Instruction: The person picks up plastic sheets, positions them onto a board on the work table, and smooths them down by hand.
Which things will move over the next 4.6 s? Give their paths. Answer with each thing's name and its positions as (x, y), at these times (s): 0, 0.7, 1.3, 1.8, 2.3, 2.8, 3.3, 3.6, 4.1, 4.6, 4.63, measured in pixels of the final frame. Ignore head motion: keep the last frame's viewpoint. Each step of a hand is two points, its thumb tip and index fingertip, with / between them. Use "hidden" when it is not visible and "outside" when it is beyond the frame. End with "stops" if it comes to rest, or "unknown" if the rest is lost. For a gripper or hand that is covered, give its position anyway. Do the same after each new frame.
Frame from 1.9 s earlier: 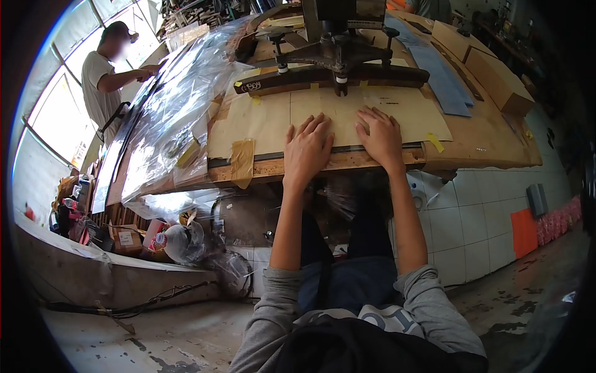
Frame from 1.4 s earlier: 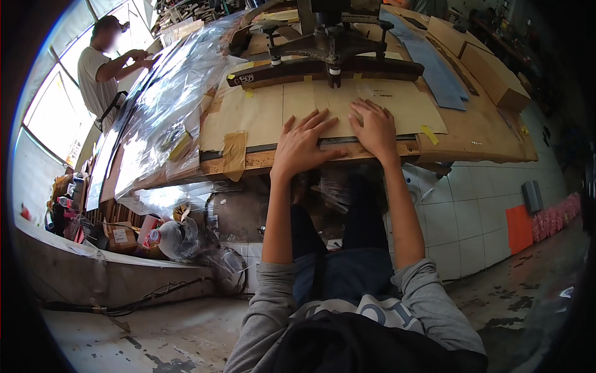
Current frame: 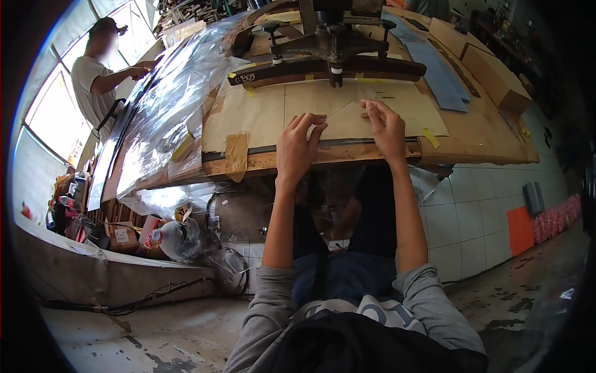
clear plastic sheet: (343, 142) (344, 186) (327, 213) (332, 172) (345, 157) (338, 144) stops
left hand: (323, 123)/(320, 121) (339, 192)/(336, 192) (205, 240)/(217, 242) (290, 148)/(290, 138) (342, 129)/(337, 89) (332, 111)/(324, 97) (335, 123)/(330, 109) (329, 120)/(328, 106) (324, 113)/(325, 103) (331, 117)/(326, 103) (331, 117)/(326, 103)
right hand: (366, 103)/(363, 103) (367, 228)/(365, 213) (440, 179)/(435, 184) (309, 210)/(316, 204) (319, 237)/(328, 231) (337, 145)/(353, 124) (341, 121)/(356, 107) (339, 115)/(354, 103) unknown

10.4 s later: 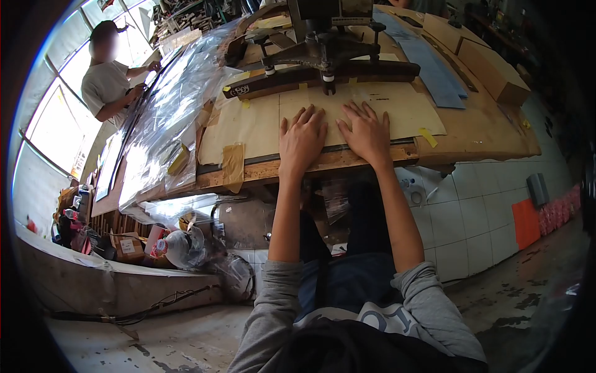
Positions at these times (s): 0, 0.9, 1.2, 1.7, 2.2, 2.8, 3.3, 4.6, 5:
left hand: (324, 125)/(320, 111) (321, 121)/(318, 116) (339, 148)/(339, 141) (339, 164)/(337, 157) (345, 150)/(342, 151) (326, 120)/(321, 109) (326, 119)/(321, 109) (328, 126)/(320, 111) (328, 124)/(321, 109)
right hand: (340, 122)/(347, 106) (348, 112)/(353, 105) (361, 102)/(363, 96) (350, 109)/(350, 102) (356, 132)/(354, 123) (338, 105)/(332, 96) (336, 100)/(330, 96) (345, 109)/(346, 107) (345, 108)/(345, 102)

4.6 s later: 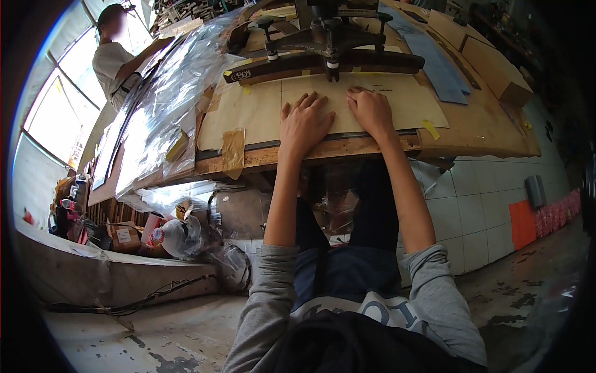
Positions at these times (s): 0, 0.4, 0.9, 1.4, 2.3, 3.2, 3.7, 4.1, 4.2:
right hand: (348, 98)/(350, 96) (348, 97)/(349, 91) (349, 97)/(349, 94) (348, 96)/(349, 94) (349, 95)/(349, 92) (358, 109)/(361, 102) stops

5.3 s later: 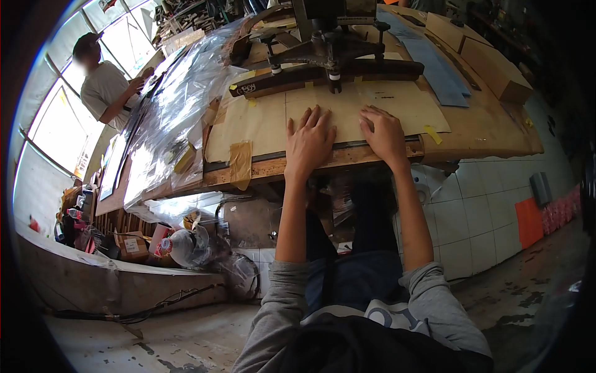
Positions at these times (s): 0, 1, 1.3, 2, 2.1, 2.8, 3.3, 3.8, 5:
clear plastic sheet: (343, 148) (346, 151) (346, 151) (344, 167) (347, 183) (346, 194) (374, 201) (400, 207) (195, 113)
left hand: (332, 128)/(325, 111) (352, 169)/(350, 132) (349, 156)/(348, 138) (337, 182)/(340, 178) (344, 208)/(348, 202) (335, 239)/(339, 234) (345, 250)/(341, 219) (349, 237)/(353, 230) (209, 93)/(201, 88)

